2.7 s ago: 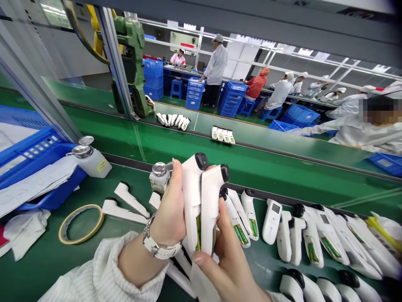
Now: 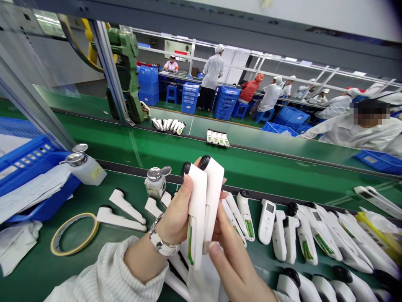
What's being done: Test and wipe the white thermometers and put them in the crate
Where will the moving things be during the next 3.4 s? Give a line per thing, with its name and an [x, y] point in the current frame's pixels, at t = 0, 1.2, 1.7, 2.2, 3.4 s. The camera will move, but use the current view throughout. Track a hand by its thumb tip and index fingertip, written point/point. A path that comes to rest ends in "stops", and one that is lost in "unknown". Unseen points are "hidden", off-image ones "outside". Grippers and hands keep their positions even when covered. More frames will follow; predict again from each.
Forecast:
pair of white thermometers: [203, 210] [194, 227] [192, 234] [210, 232] [195, 213]
white wiping cloth: [206, 283] [198, 179] [197, 190] outside [209, 279]
left hand: [188, 173]/[204, 166] [194, 177]/[216, 171] [185, 176]/[215, 177] [196, 181]/[234, 198] [180, 169]/[217, 178]
right hand: [213, 240]/[219, 202] [204, 214]/[195, 185] [186, 257]/[188, 191] outside/[245, 295] [233, 258]/[220, 233]

